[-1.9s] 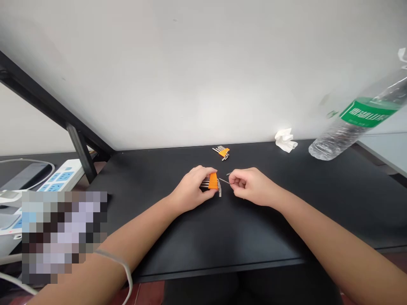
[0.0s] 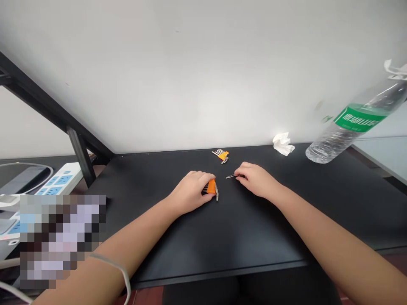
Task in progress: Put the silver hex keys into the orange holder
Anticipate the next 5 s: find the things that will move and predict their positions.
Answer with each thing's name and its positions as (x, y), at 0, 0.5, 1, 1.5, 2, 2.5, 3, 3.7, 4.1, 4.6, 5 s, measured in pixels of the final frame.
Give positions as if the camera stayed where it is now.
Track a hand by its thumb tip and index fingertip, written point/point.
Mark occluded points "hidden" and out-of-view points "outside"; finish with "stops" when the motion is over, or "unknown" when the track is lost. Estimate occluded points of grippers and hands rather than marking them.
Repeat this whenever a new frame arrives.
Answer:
orange hex key holder: (211, 186) (214, 187) (214, 188) (220, 191) (218, 191) (218, 193) (212, 185) (214, 187) (216, 189) stops
thin silver hex key: (231, 177) (229, 185) (223, 186) (225, 186) (222, 188) (223, 189) hidden hidden hidden hidden hidden
smallest silver hex key: hidden (229, 172) (229, 172) (229, 172) (229, 172) (229, 172) (231, 173) (223, 182) stops
left hand: (210, 192)/(215, 180) (212, 193)/(218, 180) (213, 193)/(218, 181) (219, 194)/(222, 182) (218, 195)/(222, 183) (216, 193)/(224, 185) (209, 189)/(217, 176) (213, 193)/(217, 181) (215, 195)/(219, 182) stops
right hand: (239, 176)/(236, 180) (239, 193)/(239, 194) (233, 194)/(232, 193) (222, 179)/(228, 184) (219, 187)/(226, 190) (220, 188)/(227, 193) (239, 176)/(240, 180) (233, 189)/(232, 189) (232, 188)/(232, 190) (231, 186)/(231, 189) (223, 182)/(224, 183)

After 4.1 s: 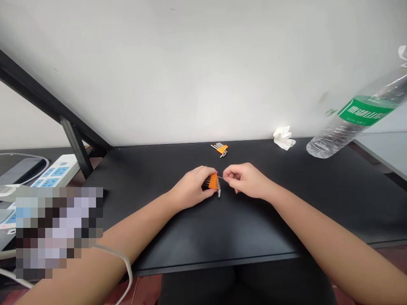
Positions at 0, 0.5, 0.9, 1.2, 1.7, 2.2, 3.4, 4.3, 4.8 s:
orange hex key holder: (213, 182) (215, 184) (215, 182) (216, 185) (216, 186) (212, 179) (204, 174) (206, 174) (207, 174)
bunch of large silver hex keys: hidden hidden hidden hidden hidden (217, 182) (227, 174) (227, 178) (227, 177)
left hand: (212, 188)/(216, 175) (212, 189)/(217, 177) (214, 189)/(218, 177) (216, 190)/(220, 179) (215, 187)/(217, 180) (212, 183)/(212, 175) (206, 178)/(205, 168) (207, 179)/(206, 167) (208, 179)/(208, 166)
right hand: (230, 181)/(229, 184) (229, 180)/(229, 183) (220, 175)/(222, 176) (216, 178)/(223, 178) (215, 178)/(222, 183) (218, 184)/(217, 183) (233, 170)/(235, 174) (234, 181)/(236, 181) (235, 177)/(236, 180)

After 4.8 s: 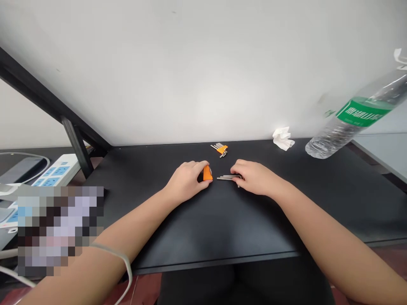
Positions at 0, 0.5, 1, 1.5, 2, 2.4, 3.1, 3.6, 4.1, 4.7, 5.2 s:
orange hex key holder: (207, 174) (216, 180) (217, 175) (210, 171) (205, 169) (205, 169) (206, 170) (206, 169) (207, 171) stops
bunch of small silver hex keys: hidden (219, 173) (219, 170) (228, 166) (235, 167) (237, 168) (235, 168) hidden hidden hidden hidden
left hand: (208, 179)/(208, 166) (219, 184)/(217, 175) (214, 178)/(218, 170) (212, 177)/(210, 164) (208, 174)/(205, 162) (208, 174)/(205, 162) (208, 175)/(206, 163) (208, 175)/(206, 163) (209, 177)/(207, 164) (212, 183)/(212, 169) (212, 180)/(210, 165)
right hand: (235, 177)/(236, 179) (217, 176)/(217, 175) (220, 171)/(220, 177) (236, 161)/(234, 164) (246, 164)/(244, 168) (250, 161)/(247, 165) (244, 164)/(240, 163) (236, 179)/(238, 179) (237, 181)/(237, 181) (238, 179)/(240, 184) (236, 179)/(236, 184)

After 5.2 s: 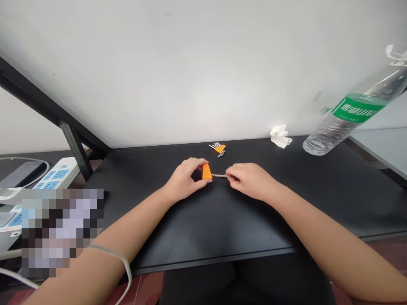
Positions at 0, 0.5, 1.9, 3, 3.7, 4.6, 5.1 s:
orange hex key holder: (207, 172) (206, 172) (216, 179) (208, 174) (210, 177) stops
largest silver hex key: (219, 175) (220, 175) (214, 186) (209, 181) (212, 183) stops
medium silver hex key: hidden hidden hidden hidden hidden (231, 177) (219, 178)
left hand: (210, 179)/(207, 165) (209, 179)/(207, 164) (215, 184)/(217, 173) (210, 182)/(207, 171) (213, 182)/(210, 174) stops
right hand: (234, 178)/(234, 183) (234, 177)/(233, 180) (215, 185)/(219, 185) (231, 176)/(232, 182) (229, 178)/(222, 180) (242, 178)/(242, 182) (232, 180)/(229, 184)

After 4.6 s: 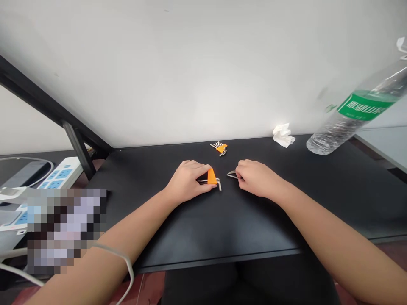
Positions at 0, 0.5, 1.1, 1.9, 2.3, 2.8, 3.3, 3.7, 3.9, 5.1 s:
medium silver hex key: (233, 176) (221, 178) (221, 182) hidden hidden hidden hidden hidden hidden hidden
medium silver hex key: (231, 172) hidden hidden (233, 173) (222, 178) (221, 176) (221, 178) (221, 176) (221, 176) hidden
left hand: (214, 184)/(212, 173) (214, 184)/(212, 174) (216, 186)/(217, 180) (214, 184)/(212, 176) (215, 186)/(212, 177) (215, 187)/(213, 176) (217, 187)/(214, 179) (216, 186)/(213, 176) stops
right hand: (243, 178)/(243, 182) (233, 179)/(231, 184) (228, 185)/(219, 185) (244, 173)/(244, 177) (235, 179)/(235, 182) (232, 177)/(231, 182) (233, 178)/(228, 183) (232, 176)/(226, 180) (233, 176)/(226, 180) (244, 179)/(244, 181)

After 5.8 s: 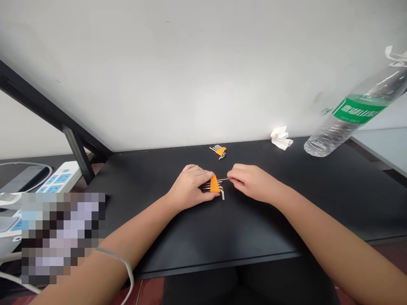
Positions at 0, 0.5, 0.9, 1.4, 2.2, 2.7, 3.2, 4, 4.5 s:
orange hex key holder: (214, 185) (217, 190) (219, 193) (215, 187) (212, 185) (215, 185) (215, 187) (212, 184) (213, 184)
small silver hex key: hidden hidden hidden hidden (236, 175) (223, 181) (222, 181) hidden hidden
small silver hex key: (223, 180) (222, 188) (222, 190) hidden hidden hidden hidden hidden hidden
left hand: (219, 193)/(216, 179) (222, 201)/(222, 184) (224, 204)/(225, 186) (219, 196)/(220, 177) (215, 192)/(216, 178) (217, 195)/(217, 180) (219, 196)/(219, 181) (215, 191)/(216, 176) (216, 192)/(217, 176)
right hand: (233, 180)/(234, 186) (224, 188)/(222, 191) (217, 188)/(226, 189) (230, 175)/(238, 181) (247, 176)/(247, 180) (235, 184)/(236, 188) (230, 180)/(225, 186) (247, 176)/(247, 178) (243, 180)/(243, 181)

